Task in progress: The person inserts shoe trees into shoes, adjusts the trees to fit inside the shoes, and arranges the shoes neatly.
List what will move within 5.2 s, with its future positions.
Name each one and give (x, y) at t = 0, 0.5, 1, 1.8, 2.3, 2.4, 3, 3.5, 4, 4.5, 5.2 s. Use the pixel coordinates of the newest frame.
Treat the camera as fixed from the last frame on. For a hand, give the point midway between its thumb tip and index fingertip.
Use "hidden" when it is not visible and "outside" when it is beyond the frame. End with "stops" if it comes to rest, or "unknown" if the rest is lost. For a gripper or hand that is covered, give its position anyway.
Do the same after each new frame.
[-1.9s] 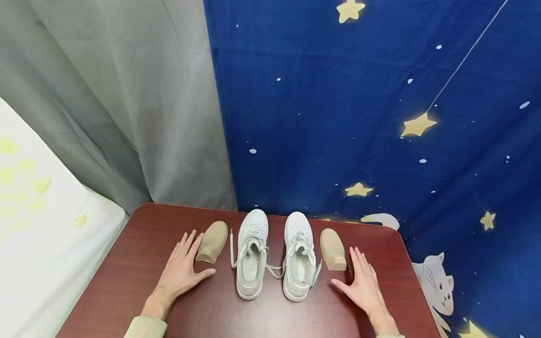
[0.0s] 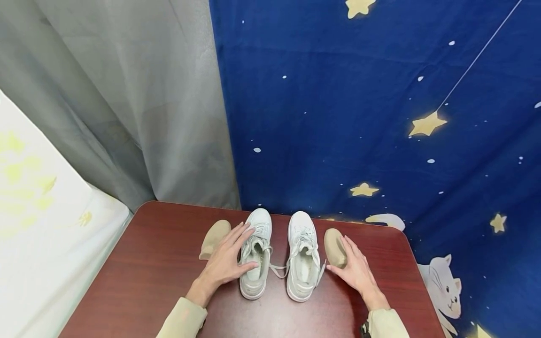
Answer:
beige shoe tree: (335, 248) (335, 248) (335, 248) (335, 248) (336, 248) (335, 248) (333, 251) (336, 252) (336, 253) (337, 258) (337, 263)
left hand: (250, 249) (259, 250) (269, 250) (279, 254) (288, 257) (290, 257) (294, 260) stops
right hand: (330, 252) (332, 254) (334, 257) (332, 258) (332, 258) (332, 258) (329, 260) (331, 261) (331, 262) (333, 268) (332, 272)

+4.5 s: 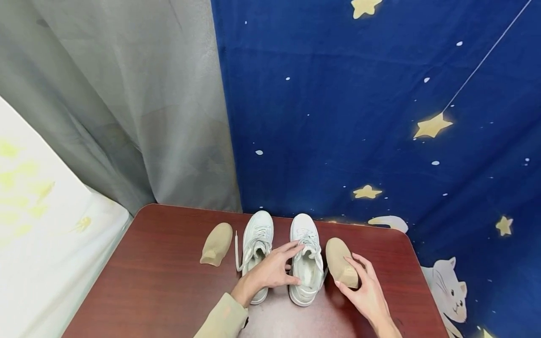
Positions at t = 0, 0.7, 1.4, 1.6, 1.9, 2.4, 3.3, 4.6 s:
beige shoe tree: (341, 261) (341, 266) (340, 269) (337, 272) (334, 275) (331, 277) (322, 282) (316, 282)
right hand: (336, 272) (336, 276) (336, 280) (334, 282) (331, 284) (327, 286) (318, 290) (311, 290)

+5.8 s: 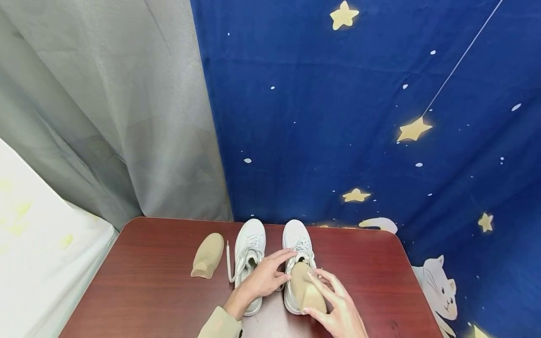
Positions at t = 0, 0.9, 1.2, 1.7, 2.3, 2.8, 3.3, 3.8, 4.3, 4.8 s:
beige shoe tree: (307, 287) (305, 283) (306, 282) (304, 280) (304, 279) (303, 277) (302, 277) (302, 275) stops
right hand: (305, 294) (304, 287) (303, 287) (302, 284) (302, 280) (300, 280) (300, 278) (300, 275) stops

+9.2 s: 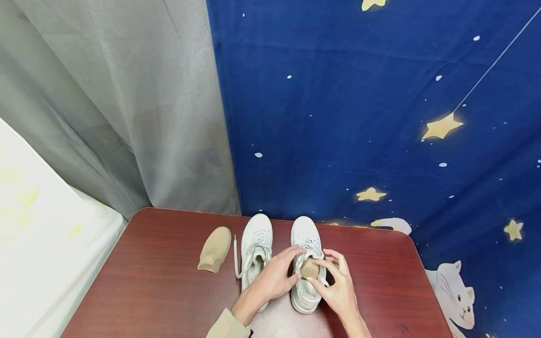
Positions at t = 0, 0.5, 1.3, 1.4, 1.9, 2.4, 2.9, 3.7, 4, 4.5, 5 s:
left hand: (297, 263) (298, 265) (287, 261) (285, 261) (270, 259) (254, 261) (238, 251) (226, 254) (223, 256) (221, 258) (218, 257)
right hand: (308, 272) (308, 274) (304, 265) (304, 264) (294, 254) (287, 255) (282, 253) (274, 252) (272, 252) (267, 253) (265, 254)

